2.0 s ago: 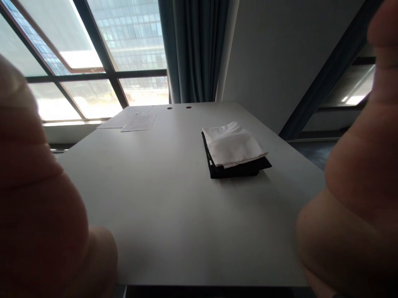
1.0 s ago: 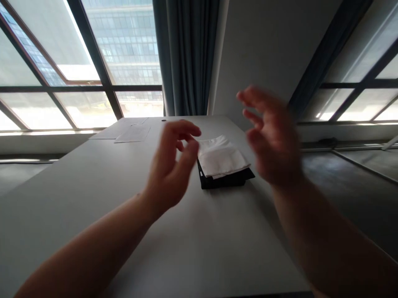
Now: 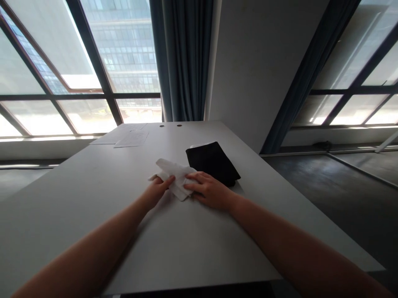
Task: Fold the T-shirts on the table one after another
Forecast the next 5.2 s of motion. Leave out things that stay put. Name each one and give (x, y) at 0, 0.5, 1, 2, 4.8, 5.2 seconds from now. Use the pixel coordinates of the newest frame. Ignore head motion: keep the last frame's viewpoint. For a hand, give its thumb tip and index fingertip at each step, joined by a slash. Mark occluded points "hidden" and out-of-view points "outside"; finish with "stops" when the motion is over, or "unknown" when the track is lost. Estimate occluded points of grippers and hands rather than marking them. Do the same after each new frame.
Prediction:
white T-shirt: (175, 176) (166, 177) (167, 183) (158, 199) (99, 169) (97, 166)
left hand: (176, 176)/(177, 176) (138, 166)/(139, 169) (165, 190)/(163, 188) (154, 190)/(150, 191) (126, 178)/(121, 174) (117, 177)/(112, 171)
right hand: (195, 194)/(185, 189) (203, 186)/(205, 188) (181, 200)/(176, 193) (179, 225)/(180, 220) (177, 256)/(176, 250) (186, 244)/(186, 245)

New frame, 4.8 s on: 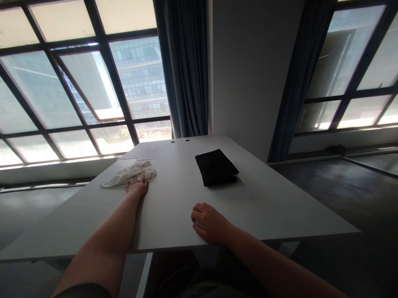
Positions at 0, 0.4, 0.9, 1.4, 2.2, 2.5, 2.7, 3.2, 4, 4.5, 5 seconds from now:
plain black T-shirt: (216, 166) (216, 166) (216, 166) (216, 166) (216, 166) (216, 166) (216, 166) (214, 166) (209, 170) (197, 171) (204, 172)
left hand: (151, 180)/(146, 178) (143, 180)/(139, 176) (186, 174)/(187, 171) (190, 179)/(193, 176) (190, 181)/(192, 176) (190, 181)/(193, 177) (190, 180)/(192, 176) (195, 179)/(198, 171) (195, 180)/(195, 167) (167, 176)/(167, 166) (187, 182)/(190, 177)
right hand: (194, 226)/(193, 223) (200, 217)/(200, 217) (248, 156)/(247, 159) (237, 167)/(236, 168) (233, 169)/(232, 171) (233, 169)/(231, 170) (233, 169)/(231, 169) (229, 156)/(224, 159) (202, 197)/(194, 195) (213, 172)/(213, 171) (232, 163)/(231, 162)

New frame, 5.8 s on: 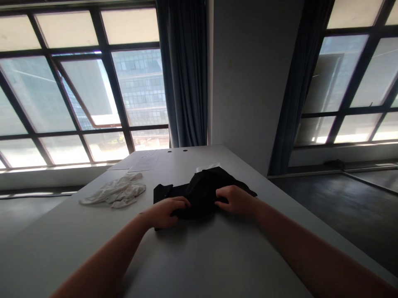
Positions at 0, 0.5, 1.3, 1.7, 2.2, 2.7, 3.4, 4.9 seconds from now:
plain black T-shirt: (203, 192) (206, 196) (205, 193) (184, 201) (184, 203) (173, 200) (140, 176) (118, 189)
left hand: (178, 218)/(185, 216) (176, 208)/(176, 202) (168, 189)/(170, 188) (145, 183)/(149, 180) (170, 195)/(171, 196) (150, 181)/(153, 182) (123, 178)/(118, 171) (135, 186)/(127, 179)
right hand: (217, 203)/(221, 203) (205, 223)/(206, 223) (205, 212)/(204, 216) (205, 208)/(200, 206) (209, 200)/(206, 200) (212, 206)/(205, 204) (211, 211)/(201, 198) (215, 192)/(213, 190)

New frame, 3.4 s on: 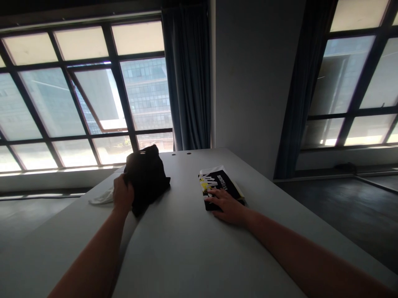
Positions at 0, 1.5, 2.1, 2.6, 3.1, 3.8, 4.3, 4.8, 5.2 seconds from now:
plain black T-shirt: (146, 178) (126, 190) (125, 194) stops
black T-shirt with yellow and white print: (220, 187) (216, 189) (207, 214) (204, 231) (205, 207) (208, 202) (203, 208) (198, 205) (197, 207)
left hand: (130, 180)/(126, 173) (141, 188)/(134, 181) (196, 222)/(190, 190) (173, 205)/(181, 197) (171, 198)/(176, 194) (172, 198)/(175, 199) (153, 189)/(155, 189) (184, 212)/(186, 194) (180, 208)/(181, 206)
right hand: (214, 213)/(205, 200) (218, 195)/(216, 192) (200, 204)/(203, 217) (198, 225)/(195, 231) (221, 184)/(216, 189) (223, 183)/(225, 188) (227, 187)/(223, 186) (207, 212)/(202, 197) (213, 209)/(207, 210)

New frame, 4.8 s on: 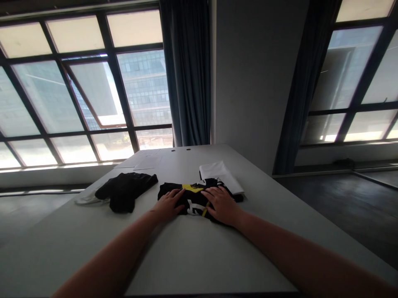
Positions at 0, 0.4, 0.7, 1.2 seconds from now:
black T-shirt with yellow and white print: (197, 200) (197, 202) (200, 214) (193, 216)
left hand: (183, 207)/(185, 190) (180, 203)/(181, 201) (194, 215)/(201, 213) (181, 209)/(182, 206)
right hand: (206, 206)/(201, 192) (212, 204)/(207, 204) (202, 232)/(198, 235) (195, 250)/(200, 239)

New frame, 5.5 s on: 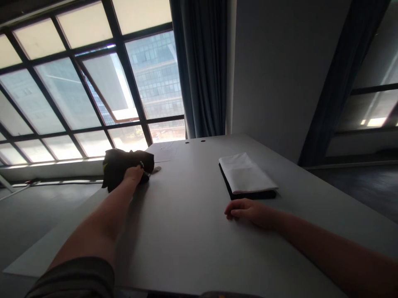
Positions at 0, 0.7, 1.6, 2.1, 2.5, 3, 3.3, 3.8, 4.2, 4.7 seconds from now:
white T-shirt: (246, 173) (246, 173) (245, 173) (240, 175) (239, 182) (230, 179) (236, 179) (240, 180) stops
right hand: (229, 214)/(226, 216) (241, 199)/(235, 198) (259, 178)/(258, 180) (231, 219)/(228, 223) (237, 206)/(234, 209) (250, 184)/(248, 176) (243, 190)/(242, 192) (238, 217)/(226, 204) (234, 215)/(228, 201) (240, 213)/(232, 210)

